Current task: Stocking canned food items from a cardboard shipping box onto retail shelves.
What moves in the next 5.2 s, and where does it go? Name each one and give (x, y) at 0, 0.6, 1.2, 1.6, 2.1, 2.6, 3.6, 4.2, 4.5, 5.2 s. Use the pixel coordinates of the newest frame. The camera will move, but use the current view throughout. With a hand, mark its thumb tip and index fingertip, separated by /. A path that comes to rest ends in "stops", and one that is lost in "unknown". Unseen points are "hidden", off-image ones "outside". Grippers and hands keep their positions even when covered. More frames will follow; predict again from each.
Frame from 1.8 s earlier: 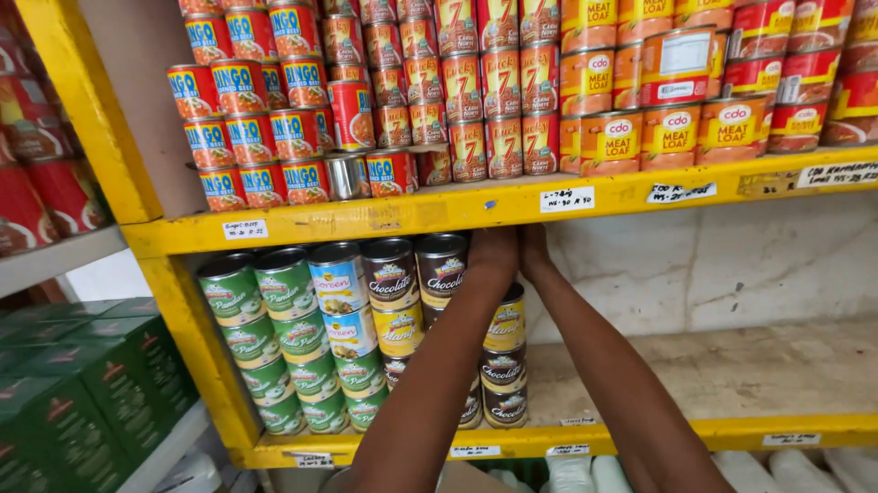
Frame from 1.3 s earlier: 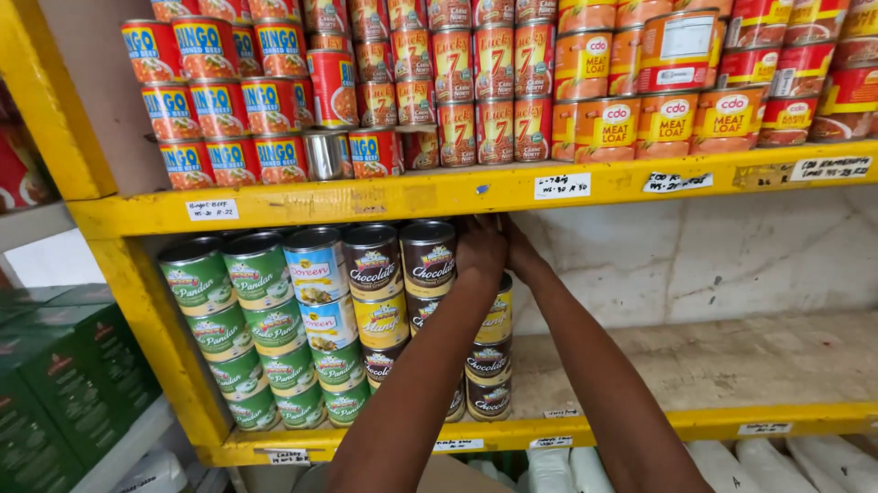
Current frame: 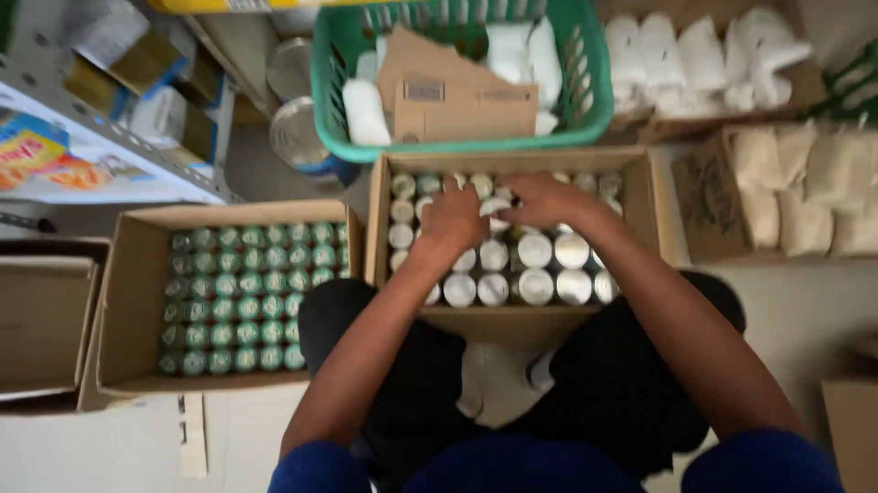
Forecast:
brown chocolate can: (495, 212) (502, 196) (505, 204) (500, 221) (478, 168) (468, 102) outside outside outside hidden
left hand: (488, 221)/(468, 197) (460, 226)/(452, 217) (464, 213)/(464, 195) (489, 227)/(494, 208) (466, 172)/(470, 157) (461, 122)/(446, 84) outside outside outside (485, 38)/(482, 16)
right hand: (493, 213)/(492, 183) (492, 213)/(511, 194) (513, 220)/(519, 191) (515, 227)/(499, 179) (491, 182)/(487, 166) (477, 134)/(475, 80) outside outside outside (564, 103)/(563, 93)

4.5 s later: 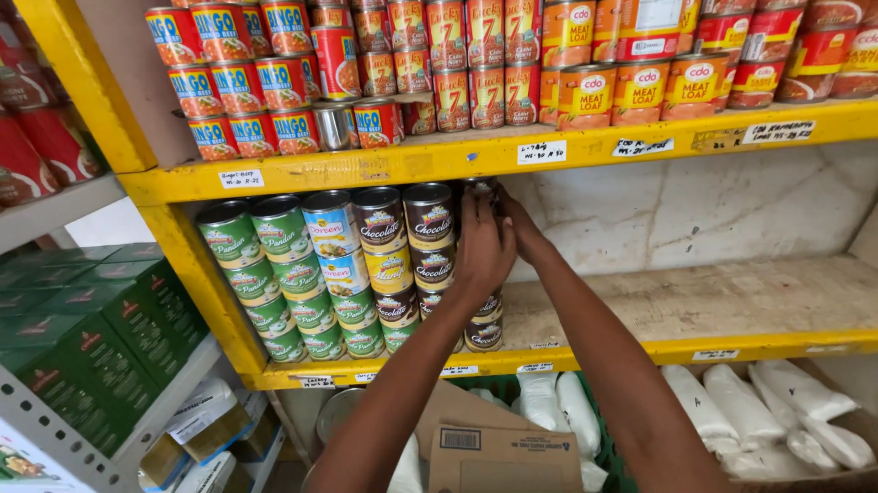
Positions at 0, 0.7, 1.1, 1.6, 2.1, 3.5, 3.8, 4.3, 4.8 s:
left hand: (507, 221)/(482, 189) (513, 466)/(509, 449) outside/(456, 483) outside outside outside outside outside outside
right hand: (494, 195)/(483, 184) outside outside outside outside outside outside outside outside

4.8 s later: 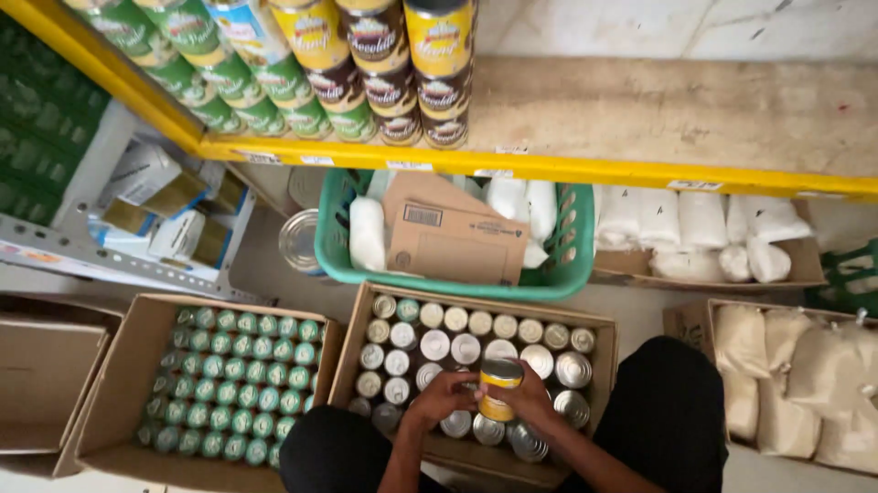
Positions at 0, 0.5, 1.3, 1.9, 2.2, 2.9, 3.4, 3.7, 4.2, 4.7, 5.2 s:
yellow mango can: (499, 389) (494, 381) (467, 259) outside outside outside hidden hidden hidden hidden hidden
left hand: (482, 401)/(488, 384) (478, 383)/(487, 371) (447, 256)/(440, 233) outside outside (419, 45)/outside (450, 301)/(447, 289) (494, 374)/(487, 367) (488, 413)/(482, 392) (494, 424)/(492, 389) (491, 439)/(499, 395)
right hand: (486, 387)/(505, 357) (489, 378)/(490, 357) (473, 272)/(489, 227) outside outside (440, 1)/outside (513, 298)/(521, 263) (508, 408)/(513, 381) (507, 429)/(505, 377) (510, 419)/(488, 388) (514, 436)/(483, 396)

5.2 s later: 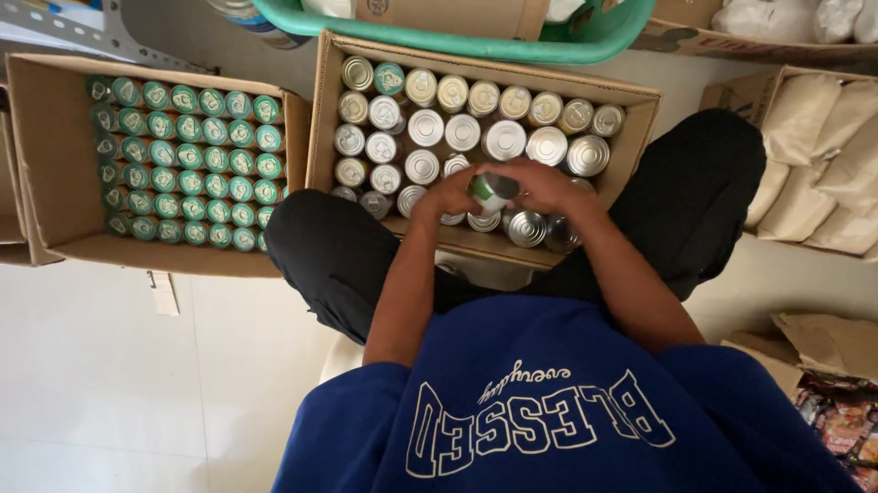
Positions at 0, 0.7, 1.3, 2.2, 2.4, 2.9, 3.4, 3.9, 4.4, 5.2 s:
green pandan can: (492, 190) (508, 157) (510, 152) (502, 23) outside outside outside outside stops
left hand: (484, 216)/(494, 172) (489, 169)/(480, 138) (487, 168)/(484, 144) (502, 42)/(476, 16) outside outside outside outside (476, 56)/(473, 18) (498, 95)/(494, 75)
right hand: (510, 211)/(478, 170) (520, 169)/(511, 152) (510, 190)/(523, 123) (506, 63)/(524, 2) outside outside outside outside (560, 44)/outside (563, 76)/(573, 40)

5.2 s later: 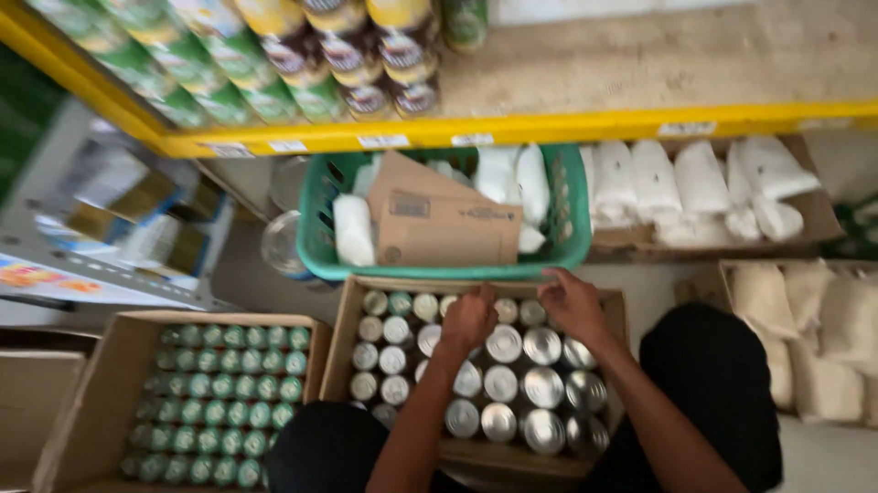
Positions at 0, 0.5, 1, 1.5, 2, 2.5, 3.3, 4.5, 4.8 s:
green pandan can: (465, 23) (465, 23) (465, 23) (465, 23) (465, 23) (465, 23) hidden (480, 11) (484, 9)
yellow mango can: (503, 344) (503, 344) (503, 344) (493, 343) (491, 321) (495, 289) outside outside outside
left hand: (492, 311)/(488, 297) (483, 365)/(481, 335) (474, 375)/(479, 332) (487, 344)/(485, 319) (490, 322)/(484, 299) (480, 287)/(485, 274) outside (505, 16)/(470, 0) (509, 18)/outside
right hand: (542, 297)/(544, 272) (515, 339)/(517, 314) (516, 359)/(516, 336) (514, 347)/(496, 307) (492, 334)/(490, 313) (501, 308)/(501, 273) outside (490, 4)/outside outside

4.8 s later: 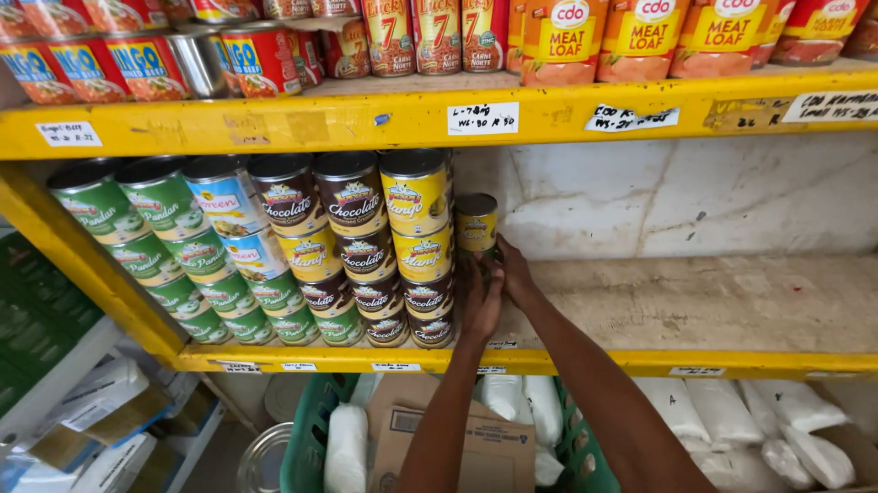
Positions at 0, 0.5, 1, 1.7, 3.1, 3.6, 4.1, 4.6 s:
light blue and white Doreen can: hidden hidden hidden outside outside outside outside (497, 322)
left hand: (500, 272)/(469, 253) (516, 325)/(493, 291) outside/(500, 488) outside outside outside outside (498, 348)/(478, 315)
right hand: (477, 255)/(481, 232) (490, 260)/(509, 236) outside/(527, 487) outside outside outside outside (496, 350)/(515, 306)

